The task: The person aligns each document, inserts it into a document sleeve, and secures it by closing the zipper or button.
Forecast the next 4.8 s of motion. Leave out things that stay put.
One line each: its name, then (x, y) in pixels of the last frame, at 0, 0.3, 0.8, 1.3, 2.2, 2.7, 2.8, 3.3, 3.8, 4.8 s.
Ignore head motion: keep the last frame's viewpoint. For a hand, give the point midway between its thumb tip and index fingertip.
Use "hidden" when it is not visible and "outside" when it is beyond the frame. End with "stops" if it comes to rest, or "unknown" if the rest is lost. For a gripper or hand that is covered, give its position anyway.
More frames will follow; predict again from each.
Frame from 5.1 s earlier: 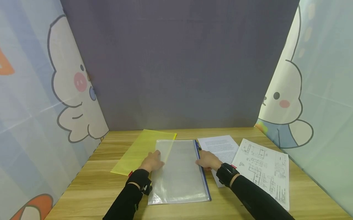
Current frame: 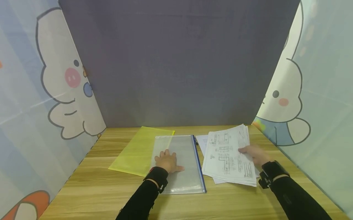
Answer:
stack of technical drawings: (228, 155) (227, 152) (228, 147) (230, 147) (230, 149) (230, 149) (230, 150) (231, 150) (231, 146) (220, 144)
left hand: (178, 166) (179, 166) (180, 163) (195, 164) (197, 165) (196, 163) (198, 163) (198, 162) (192, 161) (192, 159)
right hand: (241, 153) (241, 148) (242, 143) (245, 142) (243, 145) (242, 145) (243, 145) (244, 147) (246, 142) (233, 141)

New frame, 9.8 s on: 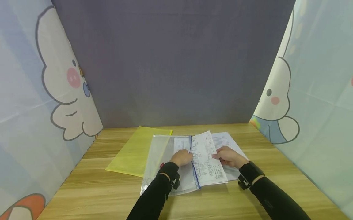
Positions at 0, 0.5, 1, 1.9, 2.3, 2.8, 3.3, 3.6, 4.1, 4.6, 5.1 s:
stack of technical drawings: (196, 161) (193, 161) (190, 161) (190, 161) (188, 161) (186, 161) (186, 161) (185, 161) (184, 161) stops
right hand: (212, 160) (208, 160) (206, 161) (212, 163) (209, 163) (207, 162) (207, 162) (207, 163) (205, 163) stops

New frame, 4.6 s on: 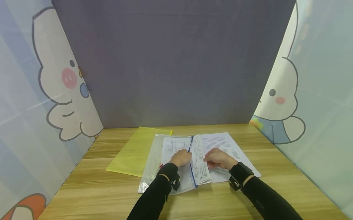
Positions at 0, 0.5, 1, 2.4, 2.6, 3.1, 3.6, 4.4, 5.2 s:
stack of technical drawings: (183, 161) (182, 160) (182, 160) (175, 161) (174, 162) (174, 162) (174, 162) (171, 166) (170, 167)
left hand: (189, 156) (188, 157) (189, 157) (191, 158) (192, 158) (192, 158) (193, 159) (176, 160) (174, 165)
right hand: (205, 162) (204, 162) (204, 162) (196, 165) (195, 165) (195, 167) (196, 166) (193, 167) (196, 161)

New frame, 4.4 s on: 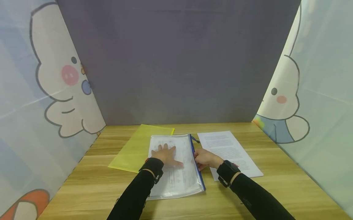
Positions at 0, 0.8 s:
right hand: (195, 166) (198, 159)

